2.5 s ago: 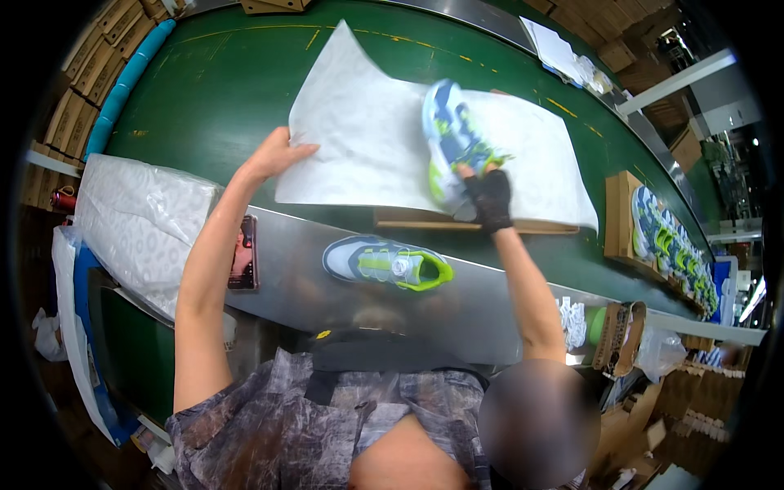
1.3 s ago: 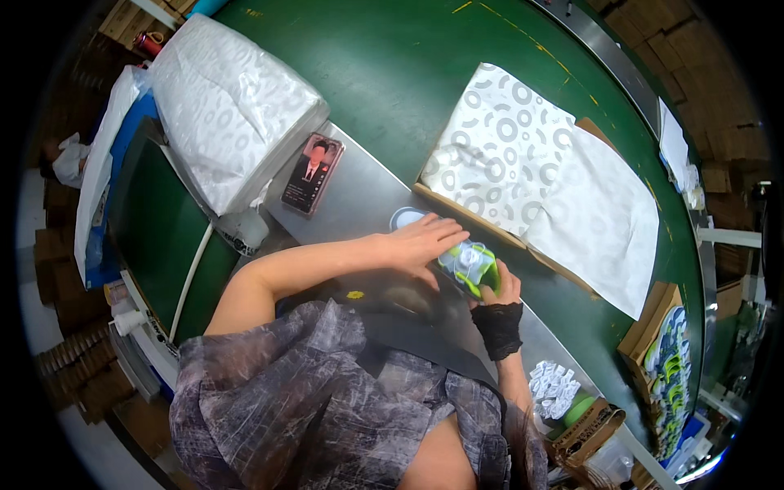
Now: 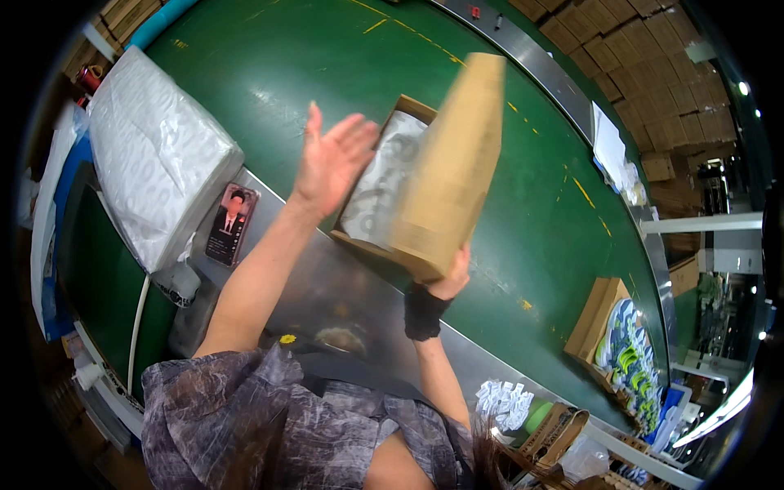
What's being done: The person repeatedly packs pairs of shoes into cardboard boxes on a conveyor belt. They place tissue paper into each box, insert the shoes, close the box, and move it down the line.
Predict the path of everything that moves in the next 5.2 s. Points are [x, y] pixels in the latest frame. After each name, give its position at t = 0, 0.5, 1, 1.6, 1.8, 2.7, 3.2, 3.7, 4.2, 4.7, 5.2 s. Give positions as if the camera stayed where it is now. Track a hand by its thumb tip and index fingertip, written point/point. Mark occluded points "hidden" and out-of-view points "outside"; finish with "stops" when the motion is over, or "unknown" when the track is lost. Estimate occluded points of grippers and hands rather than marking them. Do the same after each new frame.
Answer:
brown 361° kids shoebox: [423, 184] [419, 192] [442, 235] [445, 256] [445, 254] [158, 182] [85, 290] [85, 290] [85, 290] hidden hidden
brown 361° kids shoebox: [598, 321] [598, 321] [598, 321] [598, 321] [598, 321] [598, 321] [598, 321] [598, 321] [598, 321] [592, 313] [528, 317]
small white desiccant packet: hidden hidden hidden hidden hidden hidden hidden hidden hidden [394, 359] [397, 342]
left hand: [319, 113]/[362, 124] [367, 189]/[361, 196] [404, 214]/[390, 209] [402, 254]/[384, 232] [409, 243]/[407, 225] [85, 228]/[105, 209] [105, 220]/[124, 212] [325, 271]/[335, 274] [437, 368]/[434, 367] [403, 351]/[406, 343] [398, 344]/[401, 345]
right hand: [430, 269]/[448, 247] [421, 280]/[425, 249] [441, 324]/[453, 291] [389, 323]/[405, 301] [414, 338]/[436, 320] [425, 332]/[443, 323] [423, 337]/[440, 329] [476, 389]/[486, 387] [420, 386]/[423, 380] [579, 338]/[574, 339] [503, 353]/[522, 342]

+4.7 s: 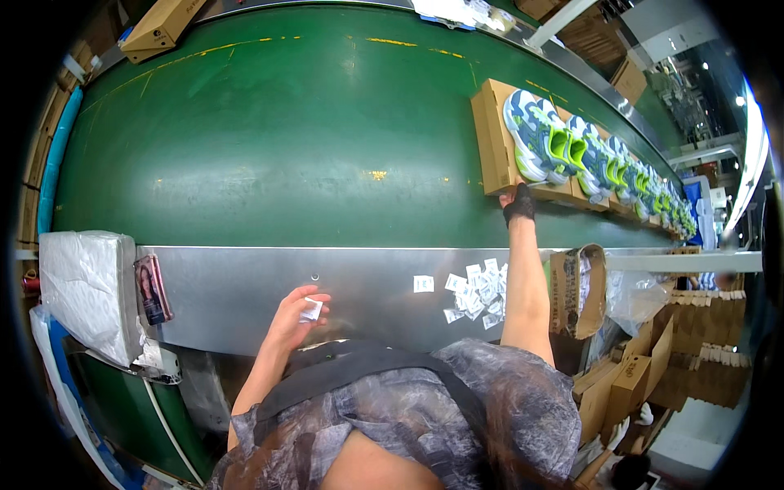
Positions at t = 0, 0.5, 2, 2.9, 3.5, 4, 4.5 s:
brown 361° kids shoebox: [505, 141] [369, 180] [300, 151] [297, 171] stops
white patterned tissue sheet: hidden hidden hidden hidden hidden [85, 275] [126, 129]
small white desiccant packet: [311, 310] [303, 292] [277, 196] [235, 226] stops
left hand: [312, 297]/[316, 289] [301, 293]/[311, 294] [276, 205]/[275, 210] [201, 278]/[214, 261] [88, 270]/[87, 267] [61, 296]/[57, 285] [175, 203]/[158, 151]
right hand: [516, 174]/[513, 179] [383, 235]/[391, 210] [332, 244]/[364, 198] [201, 308]/[204, 293] [196, 312]/[200, 300] [178, 315]/[174, 285] [310, 162]/[311, 168]

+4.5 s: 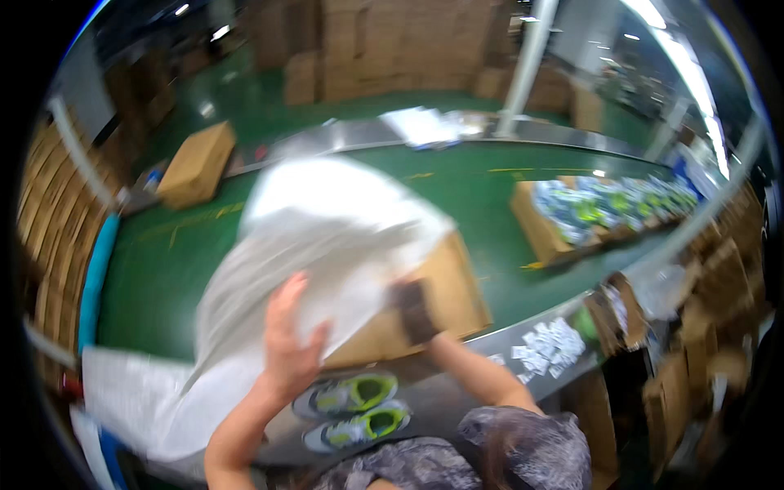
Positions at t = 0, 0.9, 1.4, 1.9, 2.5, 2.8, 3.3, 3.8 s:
brown 361° kids shoebox: [410, 306] [410, 306] [410, 306] [410, 306] [410, 306] [410, 306] [410, 306] [322, 274]
blue and lime sneaker: [358, 428] [358, 428] [395, 288] [339, 297] hidden hidden hidden hidden
blue and lime sneaker: [345, 396] [345, 396] [345, 396] [345, 396] [345, 396] [345, 392] [258, 316] [310, 302]
white patterned tissue sheet: [312, 269] [357, 297] [337, 303] [332, 294] [273, 293] stops
left hand: [319, 329]/[301, 291] [269, 329]/[271, 327] [259, 344]/[264, 345] [243, 337]/[237, 331] [313, 346]/[304, 327] [320, 365]/[311, 341] [247, 313]/[262, 309] [263, 313]/[277, 313]
right hand: [386, 294]/[387, 299] [419, 409]/[421, 394] [422, 318]/[420, 324] [349, 300]/[356, 308] [423, 314]/[431, 300] [405, 371]/[404, 375] [348, 381]/[348, 373] [367, 340]/[373, 320]

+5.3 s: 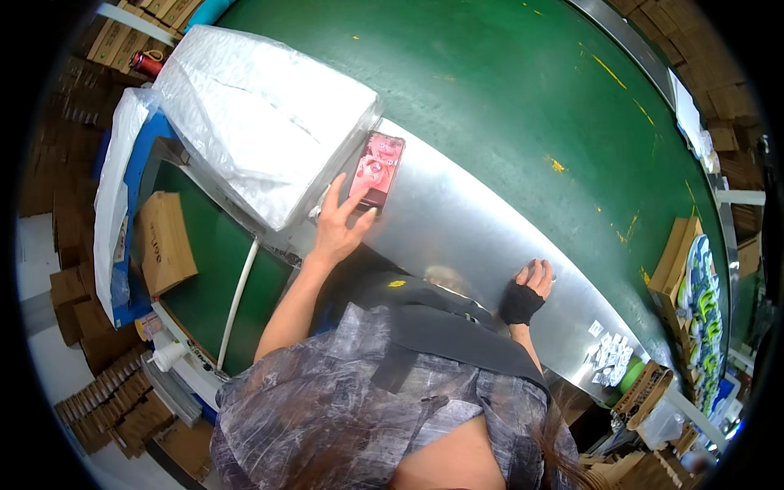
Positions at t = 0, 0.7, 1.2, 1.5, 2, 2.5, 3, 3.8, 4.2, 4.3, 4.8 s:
brown 361° kids shoebox: [674, 260] [674, 260] [674, 260] [674, 260] [666, 256] [636, 252] [615, 210] [615, 210] [608, 186] [618, 178] [585, 191]
blue and lime sneaker: [696, 276] [696, 276] [696, 276] [696, 276] [696, 276] [663, 257] [622, 204] [471, 267] stops
blue and lime sneaker: hidden hidden hidden [708, 278] [708, 278] [682, 255] [659, 223] [501, 234] stops
small white desiccant packet: hidden hidden hidden [501, 263] [468, 261] [482, 261] [484, 255] [526, 206] [500, 164] [540, 170] [526, 201]
left hand: [371, 215]/[364, 191] [438, 237]/[441, 205] [511, 242]/[506, 252] [517, 243]/[526, 260] [485, 252]/[492, 257] [494, 258]/[497, 254] [495, 255]/[494, 262] [530, 208]/[527, 207] [518, 168]/[520, 164] [561, 176]/[557, 178] [501, 142]/[499, 136]
right hand: [527, 271]/[538, 262] [529, 273]/[539, 263] [539, 274]/[549, 266] [533, 265]/[544, 248] [669, 297]/[663, 296] [628, 279]/[622, 282] [615, 251]/[639, 229] [565, 267]/[571, 257] [564, 243]/[597, 223] [593, 256]/[631, 238] [571, 312]/[577, 311]

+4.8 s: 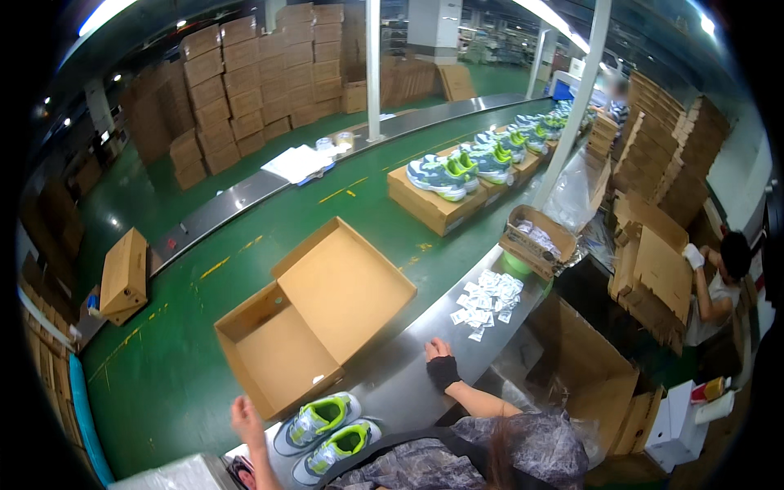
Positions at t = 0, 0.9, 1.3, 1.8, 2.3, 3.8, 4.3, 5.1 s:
blue and lime sneaker: [316, 423] [316, 423] [316, 423] [316, 423] [316, 423] [316, 423] [314, 420] [265, 358]
white patterned tissue sheet: hidden outside outside [218, 363] [278, 343] [232, 349] [202, 377] [202, 377]
left hand: [245, 402]/[243, 398] outside outside [237, 361]/[208, 343] [222, 410]/[213, 419] [253, 380]/[240, 368] [281, 409]/[263, 384] [255, 356]/[262, 369]
right hand: [427, 352]/[427, 345] [396, 384]/[391, 367] [338, 373]/[325, 354] [266, 279]/[273, 281] [447, 251]/[458, 261] [298, 359]/[293, 336] [334, 424]/[325, 413] [325, 403]/[326, 395]

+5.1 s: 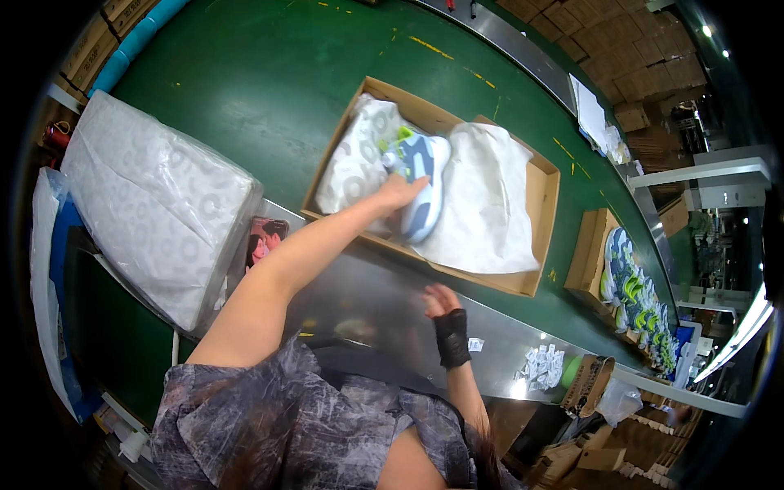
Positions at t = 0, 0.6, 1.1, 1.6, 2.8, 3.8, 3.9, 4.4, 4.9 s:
brown 361° kids shoebox: [439, 186] [433, 189] [401, 202] [100, 316] [96, 378] hidden hidden hidden hidden
small white desiccant packet: [475, 345] [475, 345] [475, 345] [474, 342] [331, 321] [334, 319] [332, 304] [418, 278] hidden
brown 361° kids shoebox: [590, 255] [590, 255] [590, 255] [590, 255] [582, 259] [483, 367] [483, 367] [505, 289] [514, 283]
pair of blue and lime sneakers: [619, 266] [619, 266] [619, 266] [619, 266] [609, 257] [524, 259] [493, 280] [391, 320] [391, 320]
left hand: [425, 179]/[403, 185] [396, 184]/[382, 182] [324, 186]/[347, 191] [108, 359]/[130, 326] [330, 314]/[330, 314] [337, 314]/[337, 307] [334, 300]/[333, 284] [417, 271]/[409, 265] [475, 263]/[469, 250]
right hand: [431, 297]/[435, 288] [464, 277]/[460, 242] [492, 286]/[506, 250] [472, 344]/[479, 332] [573, 261]/[564, 265] [512, 299]/[529, 292] [493, 330]/[511, 321] [474, 296]/[484, 275] [545, 305]/[569, 297]

